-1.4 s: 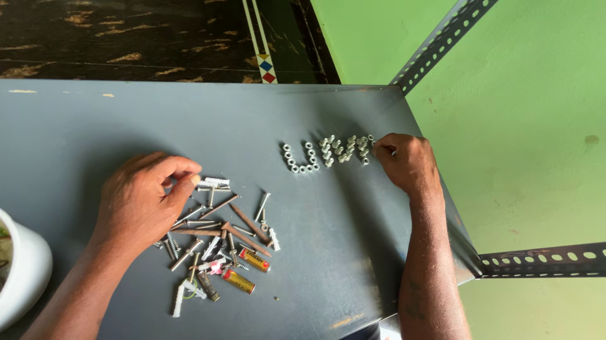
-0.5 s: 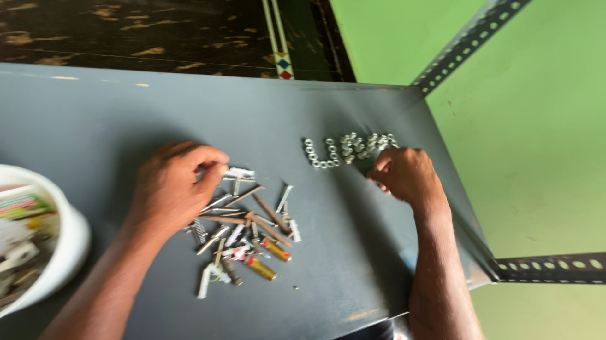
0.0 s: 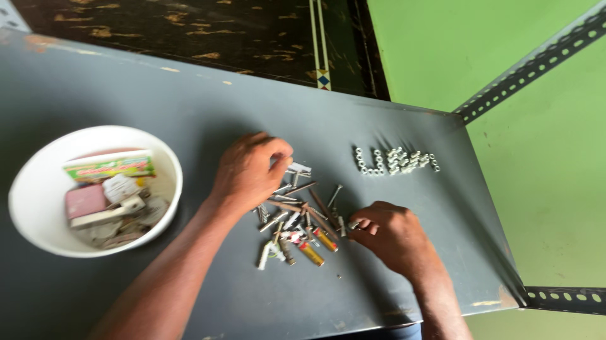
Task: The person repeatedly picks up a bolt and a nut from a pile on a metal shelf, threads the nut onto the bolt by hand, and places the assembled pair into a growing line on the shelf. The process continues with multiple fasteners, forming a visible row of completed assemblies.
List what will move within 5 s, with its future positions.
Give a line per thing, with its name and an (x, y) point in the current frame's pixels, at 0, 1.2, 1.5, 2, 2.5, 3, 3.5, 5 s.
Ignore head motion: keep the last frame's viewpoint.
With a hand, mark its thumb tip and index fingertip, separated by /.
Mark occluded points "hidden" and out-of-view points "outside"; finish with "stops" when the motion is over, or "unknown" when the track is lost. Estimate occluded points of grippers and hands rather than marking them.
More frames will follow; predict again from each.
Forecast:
short silver bolt: hidden (361, 159) (357, 173) (364, 192) stops
silver hex nut: (353, 225) (404, 169) (374, 178) (369, 194) (369, 192) (372, 193) (370, 191) (366, 194)
left hand: (288, 156)/(286, 155) (360, 154)/(357, 156) (357, 181)/(361, 170) (364, 192)/(357, 187) (361, 186)/(362, 177) (356, 180)/(357, 178) (360, 186)/(360, 179) (365, 194)/(369, 181)
right hand: (350, 233)/(351, 223) (409, 173)/(408, 168) (378, 186)/(379, 175) (368, 203)/(372, 187) (369, 202)/(374, 188) (373, 202)/(376, 187) (371, 201)/(377, 186) (378, 192)/(366, 194)

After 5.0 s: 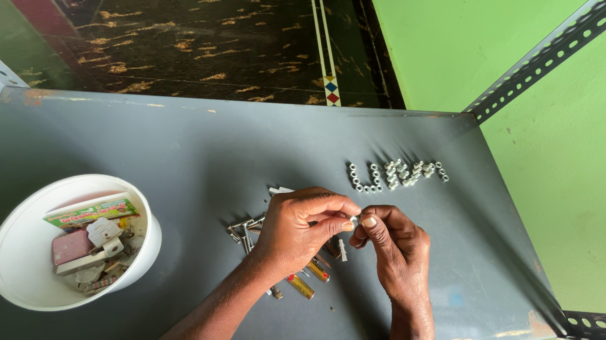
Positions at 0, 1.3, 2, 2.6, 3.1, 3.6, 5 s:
right hand: (368, 218)/(359, 220) (361, 225)/(365, 211) (381, 209)/(364, 232) (359, 227)/(361, 211) (372, 223)/(374, 205) (367, 219)/(360, 228) (357, 228)/(366, 211)

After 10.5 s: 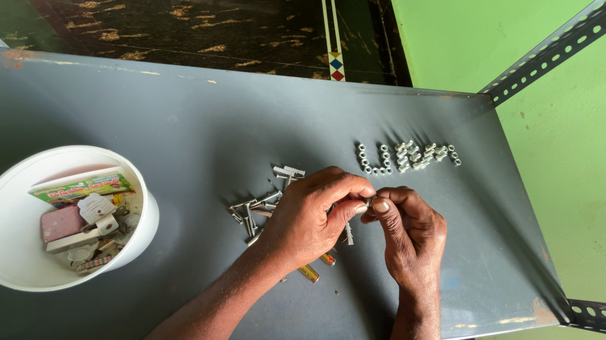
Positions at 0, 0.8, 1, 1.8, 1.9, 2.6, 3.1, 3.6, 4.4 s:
short silver bolt: (367, 202) (367, 194) (370, 198) (369, 197) (369, 198) (374, 196) (361, 207) (359, 205) (356, 207)
silver hex nut: (371, 202) (370, 195) (373, 198) (371, 197) (370, 198) (378, 196) (361, 207) (359, 205) (356, 207)
pile of screws, wall plugs and batteries: (295, 237) (295, 237) (295, 237) (295, 237) (295, 237) (295, 237) (297, 235) (290, 223) (287, 237)
left hand: (364, 203)/(366, 190) (362, 201)/(361, 189) (364, 197)/(367, 186) (364, 200)/(364, 187) (362, 199)/(363, 189) (360, 197)/(361, 190) (329, 188)/(311, 147) (362, 257)/(342, 195) (302, 170)/(302, 158)
right hand: (378, 201)/(373, 199) (360, 210)/(374, 189) (364, 205)/(377, 191) (365, 205)/(373, 193) (366, 206)/(371, 193) (377, 201)/(380, 189) (364, 212)/(366, 199) (364, 211)/(369, 199) (360, 213)/(361, 200)

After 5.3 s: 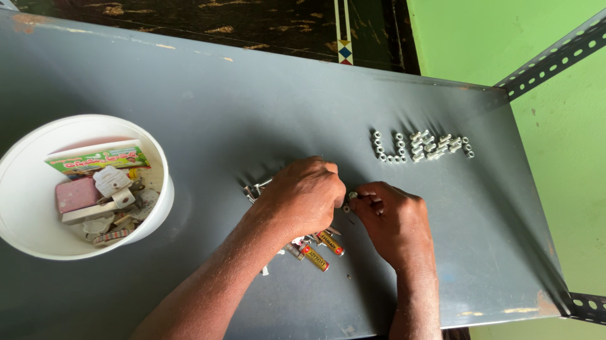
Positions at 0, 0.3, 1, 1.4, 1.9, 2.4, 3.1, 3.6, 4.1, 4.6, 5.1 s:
left hand: (321, 201)/(329, 209) (326, 196)/(338, 197) (316, 192)/(327, 202) (303, 169)/(323, 180) (333, 178)/(325, 173) (330, 173)/(326, 169) (321, 156)/(329, 165) (332, 163)/(330, 176) (326, 157)/(327, 165) (309, 146)/(314, 143) (305, 147)/(311, 144)
right hand: (355, 202)/(360, 190) (360, 206)/(362, 197) (347, 217)/(343, 204) (343, 219)/(336, 209) (366, 208)/(364, 194) (370, 205)/(373, 194) (362, 204)/(360, 195) (383, 194)/(383, 186) (481, 186)/(478, 185) (492, 193)/(492, 183) (468, 159)/(460, 137)

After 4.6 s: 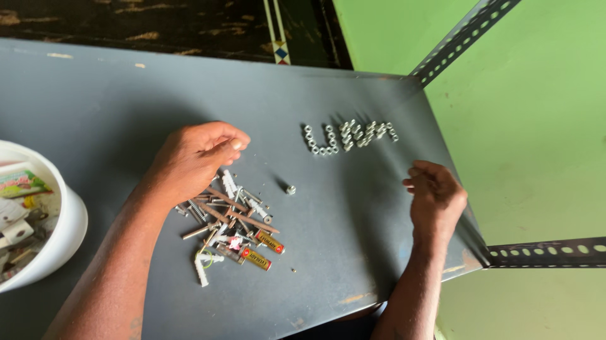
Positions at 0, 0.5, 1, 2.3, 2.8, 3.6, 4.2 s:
silver hex nut: (395, 138) (395, 138) (395, 138) (391, 141) (374, 153) (347, 172) (333, 194)
left hand: (240, 146)/(246, 142) (236, 148)/(244, 144) (239, 146)/(246, 144) (240, 145)/(246, 144) (240, 147)/(246, 145) (249, 143)/(253, 138) (311, 184)/(312, 179)
right hand: (417, 171)/(416, 162) (397, 143)/(388, 123) (379, 139)/(386, 123) (389, 148)/(387, 145) (381, 151)/(377, 134) (355, 178)/(356, 171) (329, 203)/(337, 180)

